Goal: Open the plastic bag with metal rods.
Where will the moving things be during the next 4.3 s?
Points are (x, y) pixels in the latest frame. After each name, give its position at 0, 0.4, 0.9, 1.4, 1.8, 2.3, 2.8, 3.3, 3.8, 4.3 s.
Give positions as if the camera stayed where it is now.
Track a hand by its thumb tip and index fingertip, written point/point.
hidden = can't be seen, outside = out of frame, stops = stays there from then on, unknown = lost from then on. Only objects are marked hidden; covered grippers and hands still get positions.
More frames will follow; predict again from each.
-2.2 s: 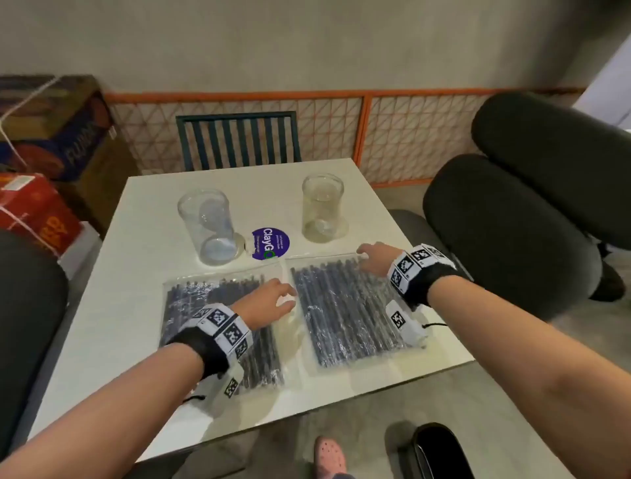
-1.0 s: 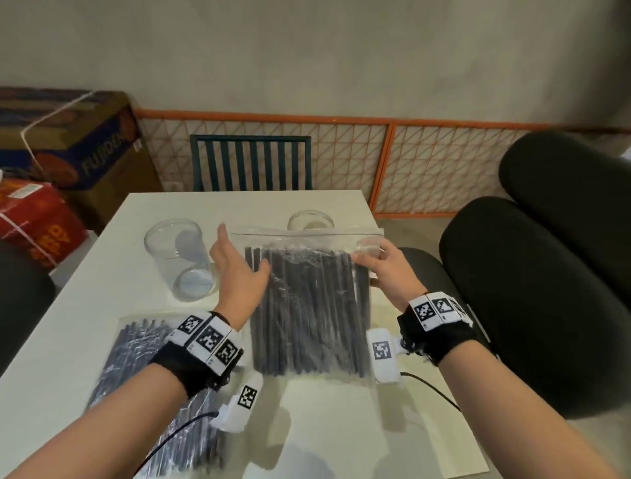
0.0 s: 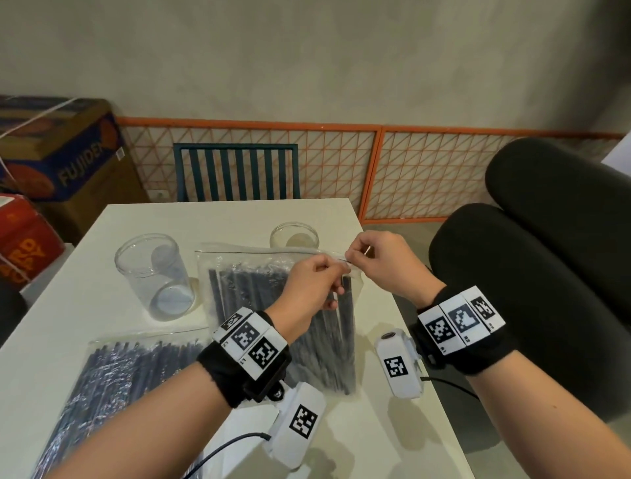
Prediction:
clear zip plastic bag: (284, 316) (289, 315) (293, 315) (296, 320) (298, 320) (300, 320) (307, 316) (299, 320) (300, 323) (308, 327)
bundle of dark metal rods: (288, 326) (293, 325) (298, 325) (298, 328) (299, 331) (299, 332) (307, 325) (295, 330) (301, 331) (308, 332)
left hand: (348, 266)/(348, 271) (341, 267)/(344, 275) (317, 258)/(324, 261) (320, 254)/(326, 268) (297, 264)/(304, 275) (267, 244)/(272, 252) (286, 266)/(285, 276) (261, 250)/(262, 264) (266, 261)/(247, 237) (250, 259)/(252, 264)
right hand: (348, 249)/(349, 257) (348, 249)/(347, 258) (331, 253)/(333, 258) (317, 253)/(316, 257) (333, 243)/(327, 243) (318, 242)/(312, 245) (330, 233)/(324, 239) (290, 240)/(285, 247) (296, 242)/(295, 249) (346, 260)/(346, 273)

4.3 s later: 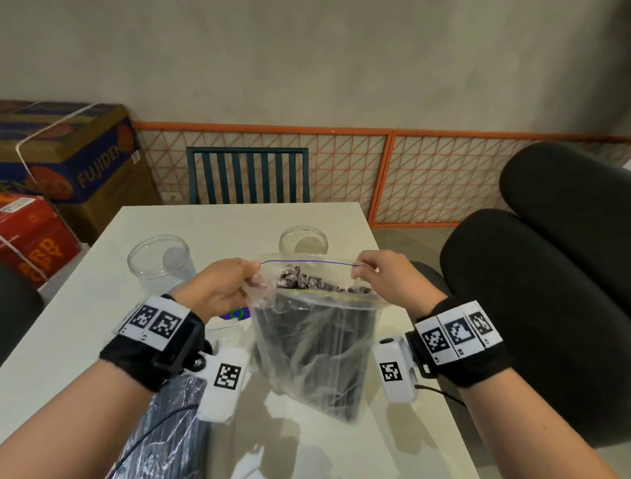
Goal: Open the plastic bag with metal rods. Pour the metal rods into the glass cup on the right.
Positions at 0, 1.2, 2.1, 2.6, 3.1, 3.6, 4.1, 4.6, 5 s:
clear zip plastic bag: (315, 333) (305, 349) (312, 363) (317, 358) (324, 333) (336, 185) (309, 143) (312, 147) (308, 158)
bundle of dark metal rods: (315, 338) (306, 341) (312, 339) (315, 337) (330, 324) (311, 222) (310, 177) (314, 172) (309, 188)
left hand: (259, 263)/(260, 268) (252, 359)/(259, 338) (278, 326)/(284, 324) (281, 317)/(289, 333) (262, 295)/(304, 317) (316, 201)/(330, 223) (304, 200)/(295, 165) (315, 193)/(291, 155) (310, 200)/(286, 169)
right hand: (355, 265)/(354, 279) (362, 330)/(351, 313) (345, 342)/(345, 333) (356, 328)/(343, 332) (368, 304)/(354, 302) (342, 180)/(349, 162) (315, 186)/(309, 165) (314, 185)/(330, 157) (309, 194)/(316, 172)

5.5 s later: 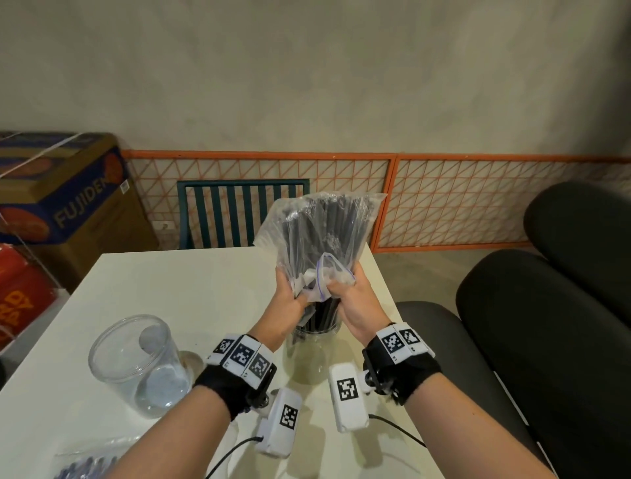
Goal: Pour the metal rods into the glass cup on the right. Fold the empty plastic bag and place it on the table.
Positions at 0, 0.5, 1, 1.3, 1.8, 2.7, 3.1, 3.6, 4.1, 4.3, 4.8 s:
clear zip plastic bag: (319, 243) (316, 260) (314, 231) (316, 216) (279, 216) (361, 362) (370, 386) (367, 438) outside outside outside
bundle of dark metal rods: (318, 267) (315, 283) (310, 325) stops
left hand: (318, 292)/(292, 254) (301, 320)/(289, 258) (285, 251)/(257, 218) (284, 235)/(239, 194) (208, 204)/(222, 198) (286, 398)/(289, 420) (287, 413)/(293, 414) outside outside/(324, 459) outside/(334, 458) outside/(336, 453)
right hand: (320, 283)/(327, 253) (325, 309)/(335, 246) (338, 259)/(358, 216) (342, 250)/(361, 201) (411, 308)/(401, 313) (448, 334)/(441, 356) (458, 421)/(442, 425) (440, 459)/(447, 439) outside/(393, 459) outside/(373, 454) outside/(376, 439)

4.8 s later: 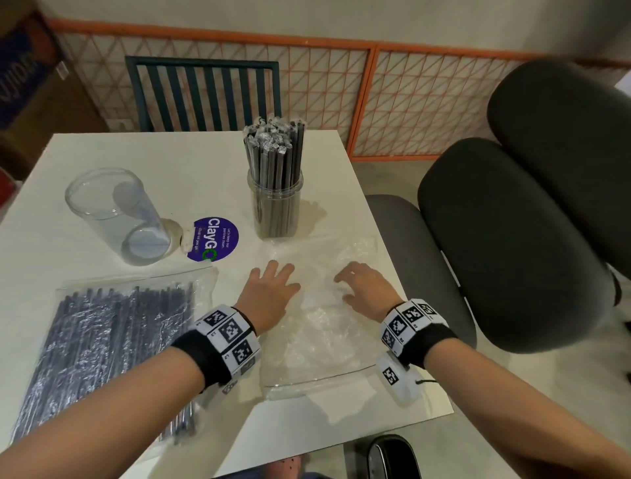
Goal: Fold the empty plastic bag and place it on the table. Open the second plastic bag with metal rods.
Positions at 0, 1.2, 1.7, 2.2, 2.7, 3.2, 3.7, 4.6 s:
clear zip plastic bag: (116, 358) (101, 378) outside outside outside hidden outside outside
bundle of dark metal rods: (111, 361) (100, 379) outside outside outside hidden outside outside
left hand: (287, 306)/(299, 278) (94, 331)/(41, 341) (1, 336)/outside outside outside (7, 229)/(7, 242) (64, 262)/(51, 278) outside/(2, 240)
right hand: (343, 294)/(332, 271) (177, 308)/(217, 257) (132, 260)/(126, 243) (19, 248)/(6, 239) (44, 233)/(13, 228) outside (96, 186)/(99, 198) (79, 178)/(88, 189)

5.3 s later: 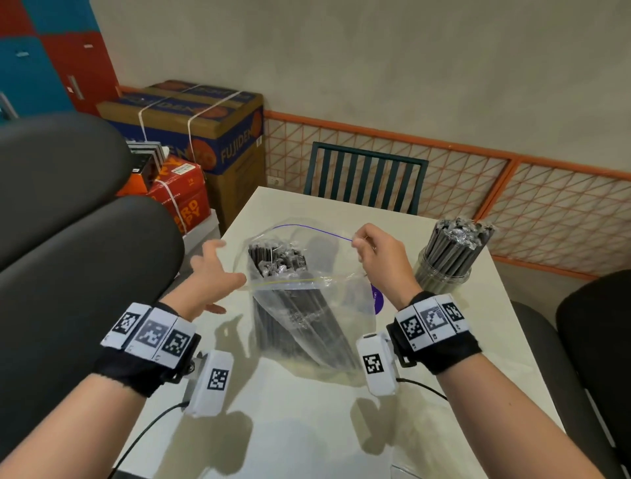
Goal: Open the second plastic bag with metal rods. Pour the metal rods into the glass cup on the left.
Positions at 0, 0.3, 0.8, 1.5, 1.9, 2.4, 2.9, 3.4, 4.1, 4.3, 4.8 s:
clear zip plastic bag: (309, 301) (309, 300) (299, 329) (295, 308) (302, 299) (304, 331) (304, 343) (304, 333) (317, 268) (321, 245) (309, 165)
bundle of dark metal rods: (298, 308) (297, 307) (292, 332) (293, 300) (301, 295) (299, 334) (301, 332) (301, 314) (312, 308) (324, 286) (311, 195)
left hand: (238, 277)/(231, 250) (251, 243)/(257, 247) (268, 260)/(268, 275) (237, 274)/(248, 286) (278, 270)/(272, 268) (274, 278)/(263, 290) (271, 318)/(280, 318) (268, 302)/(283, 303) (294, 248)/(322, 275) (315, 229)/(336, 242) (321, 191)/(295, 161)
right hand: (359, 237)/(354, 247) (337, 243)/(334, 242) (346, 267)/(342, 273) (337, 296)/(338, 283) (329, 264)/(331, 286) (349, 281)/(342, 284) (318, 298)/(335, 281) (331, 331)/(318, 321) (355, 236)/(359, 283) (345, 216)/(321, 233) (318, 207)/(338, 178)

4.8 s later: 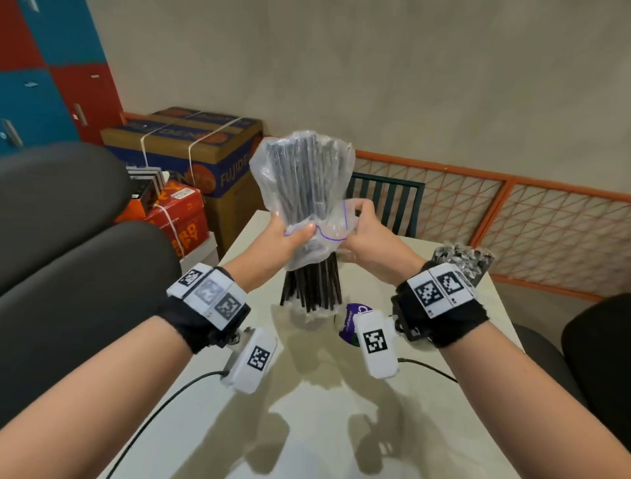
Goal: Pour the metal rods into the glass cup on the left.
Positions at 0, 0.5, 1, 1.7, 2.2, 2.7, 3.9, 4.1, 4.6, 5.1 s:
clear zip plastic bag: (306, 198) (306, 176) (304, 204) (316, 229) (315, 215) (307, 237) (304, 226) (308, 213) (307, 199) (307, 212)
bundle of dark metal rods: (309, 225) (308, 207) (307, 232) (311, 277) stops
left hand: (318, 223)/(292, 192) (318, 201)/(301, 184) (315, 222)/(306, 201) (308, 218)/(307, 194) (314, 199)/(304, 177) (309, 213)/(297, 192) (295, 192)/(301, 188) (301, 177)/(303, 173) (292, 161)/(295, 162) (296, 170)/(297, 170)
right hand: (315, 240)/(335, 209) (309, 209)/(328, 184) (308, 233)/(323, 215) (353, 232)/(364, 223) (337, 208)/(347, 185) (332, 214)/(333, 217) (325, 192)/(326, 182) (334, 177)/(336, 175) (337, 165)/(340, 155) (336, 184)/(333, 182)

